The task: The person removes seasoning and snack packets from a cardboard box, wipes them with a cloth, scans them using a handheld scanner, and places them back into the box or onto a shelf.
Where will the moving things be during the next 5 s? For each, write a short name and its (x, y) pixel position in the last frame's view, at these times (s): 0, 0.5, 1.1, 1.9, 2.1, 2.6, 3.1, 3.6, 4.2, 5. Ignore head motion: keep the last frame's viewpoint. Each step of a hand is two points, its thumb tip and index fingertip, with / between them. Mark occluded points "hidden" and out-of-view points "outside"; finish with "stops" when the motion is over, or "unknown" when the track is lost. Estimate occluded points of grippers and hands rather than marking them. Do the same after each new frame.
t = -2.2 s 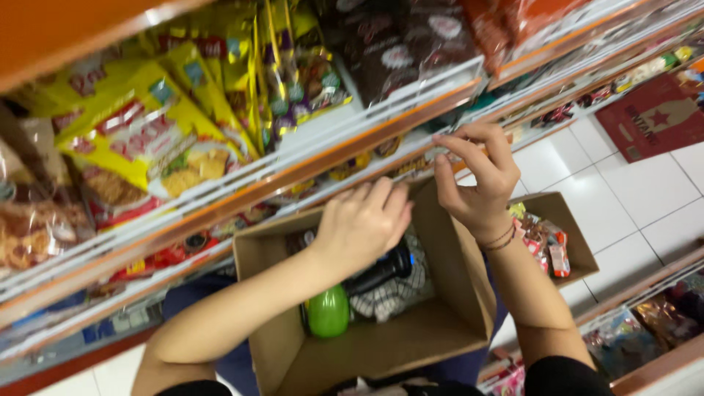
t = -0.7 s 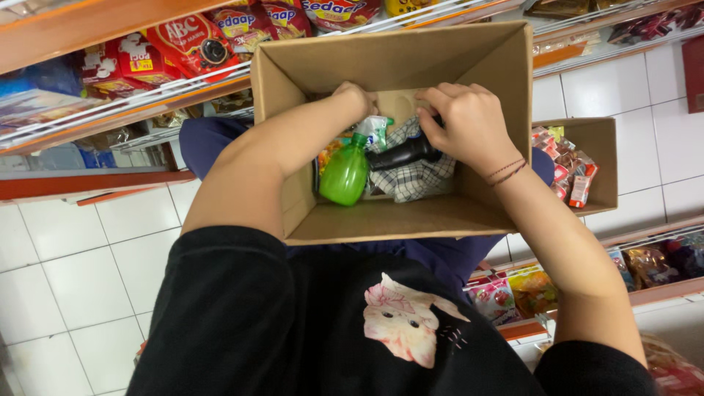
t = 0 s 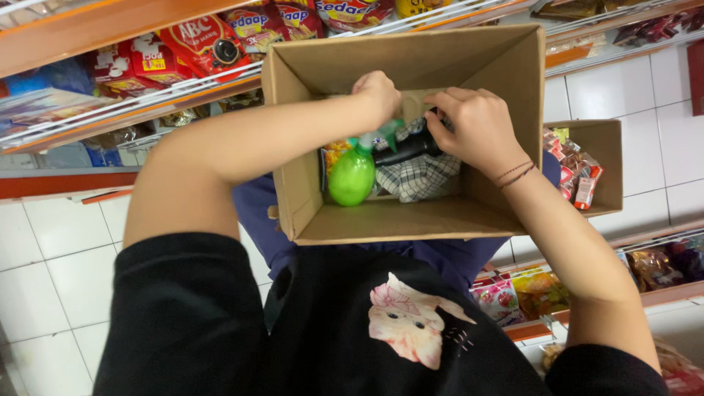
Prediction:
brown Safari chocolate sprinkles packet: hidden (454, 101) (470, 92) outside outside outside outside outside hidden hidden
left hand: (367, 115)/(371, 106) (453, 79)/(449, 74) (498, 41)/(489, 41) (507, 39)/outside outside outside outside outside (406, 97)/(405, 90) (365, 120)/(373, 113)
right hand: (430, 115)/(430, 106) (431, 131)/(452, 68) (453, 113)/(470, 62) (550, 45)/outside outside outside outside outside (442, 89)/(443, 77) (423, 107)/(424, 100)

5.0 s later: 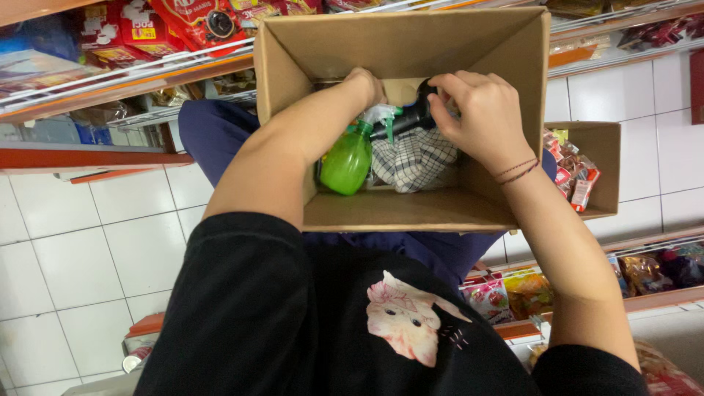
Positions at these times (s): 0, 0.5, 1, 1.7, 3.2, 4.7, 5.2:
brown Safari chocolate sprinkles packet: hidden hidden (467, 99) (496, 44) (570, 47) hidden (638, 47)
beige cloth: hidden hidden hidden (434, 167) (568, 81) (618, 55) (555, 8)
black and white checkered cloth: (415, 158) (415, 158) (415, 158) (418, 116) hidden hidden (569, 35)
left hand: (368, 111)/(377, 106) (376, 102)/(380, 91) unknown
right hand: (433, 97)/(434, 90) (436, 97)/(441, 77) (484, 65)/(470, 34) (522, 20)/(506, 2) (571, 54)/(520, 25) (565, 71)/(520, 45) (696, 40)/outside

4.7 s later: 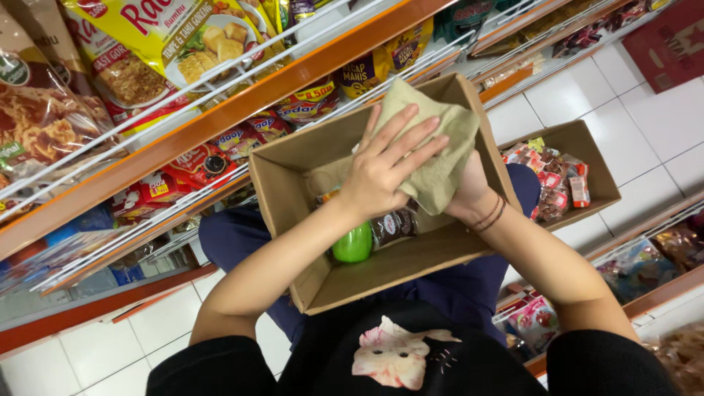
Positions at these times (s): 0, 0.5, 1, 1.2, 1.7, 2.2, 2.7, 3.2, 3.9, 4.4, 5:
brown Safari chocolate sprinkles packet: hidden (490, 98) (439, 116) (444, 113) (420, 168) (457, 116) (452, 123) (465, 121) (455, 135) (468, 122) (486, 103)
beige cloth: (431, 143) (382, 122) (397, 142) (424, 167) (406, 112) (418, 172) (403, 215) (423, 222) stops
black and white checkered cloth: hidden (384, 148) (384, 148) (384, 148) (384, 148) (384, 148) (384, 148) (424, 157) (411, 120) hidden (427, 147)
left hand: (409, 180)/(445, 141) (369, 148)/(371, 128) (415, 182)/(412, 156) (415, 210)/(413, 181) (414, 153)/(399, 98) (396, 198)/(407, 177) (401, 206)/(404, 199) (404, 175)/(404, 172) (396, 171)/(389, 105) (426, 193)/(439, 167) (407, 179)/(408, 156)
right hand: (454, 125)/(413, 117) (525, 83)/(504, 56) (465, 130)/(431, 85) (473, 112)/(430, 85) (432, 132)/(399, 124) (512, 94)/(472, 74) (480, 107)/(467, 87) (489, 106)/(483, 79) (470, 126)/(457, 100) (443, 141)/(408, 125) (526, 102)/(498, 95)

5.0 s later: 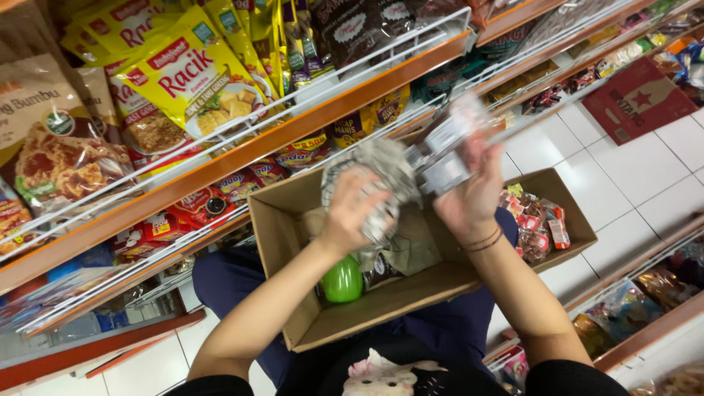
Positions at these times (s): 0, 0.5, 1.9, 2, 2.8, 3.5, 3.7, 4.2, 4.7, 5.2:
brown Safari chocolate sprinkles packet: (451, 148) (404, 176) (439, 158) (433, 163) (424, 170) (481, 141) (477, 137) (482, 143) (463, 151) (443, 156)
black and white checkered cloth: (371, 185) (380, 211) (395, 264) (388, 276) (386, 268) stops
black handheld barcode scanner: hidden hidden (383, 203) (383, 203) (389, 196) (381, 181) (406, 203) (409, 199) (396, 221) (385, 222)
left hand: (387, 214)/(387, 193) (378, 211)/(375, 169) (408, 280)/(425, 250) (417, 279)/(425, 253) (385, 221)/(376, 203) (396, 211)/(388, 197) (408, 236)/(404, 217) (410, 235)/(402, 215) (381, 231)/(385, 217) (405, 215)/(402, 192)
right hand: (484, 147)/(461, 142) (412, 187)/(412, 151) (480, 146)/(435, 123) (465, 151)/(434, 121) (442, 175)/(420, 150) (473, 156)/(536, 131) (464, 156)/(524, 125) (464, 159)/(531, 136) (449, 170)/(518, 150) (440, 181)/(493, 150)

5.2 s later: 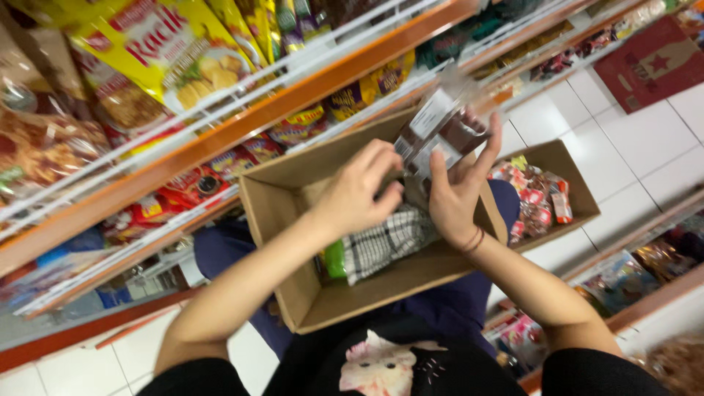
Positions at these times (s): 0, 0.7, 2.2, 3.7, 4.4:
brown Safari chocolate sprinkles packet: (440, 128) (360, 27) outside hidden hidden
black and white checkered cloth: (385, 242) (385, 242) (385, 242) (374, 248) (284, 194)
black handheld barcode scanner: (379, 198) (359, 201) stops
left hand: (398, 190)/(395, 166) (343, 108)/(308, 57) (350, 61)/(331, 22) (373, 257)/(391, 248) (370, 260)/(375, 256)
right hand: (436, 155)/(494, 120) (385, 75)/(398, 33) (361, 14)/outside (363, 205)/(357, 194) (356, 188)/(350, 177)

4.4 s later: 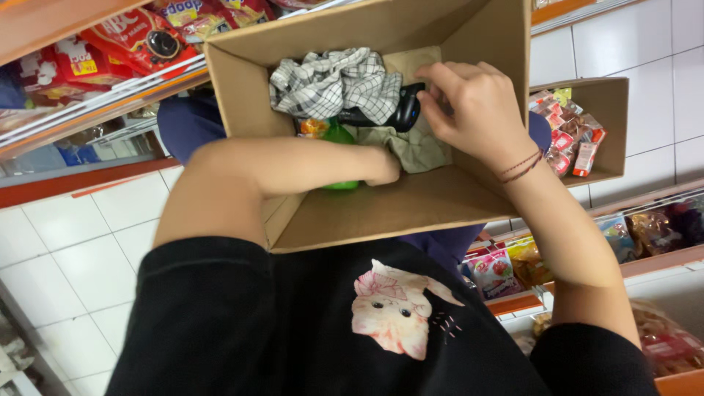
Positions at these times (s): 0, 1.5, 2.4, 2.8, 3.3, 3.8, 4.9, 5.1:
brown Safari chocolate sprinkles packet: hidden (465, 91) (530, 42) outside outside outside outside outside
left hand: (386, 180)/(392, 176) (450, 88)/(441, 79) (533, 5)/outside outside outside outside outside outside
right hand: (425, 97)/(424, 79) (458, 103)/(464, 58) (478, 97)/(498, 46) outside outside outside outside outside

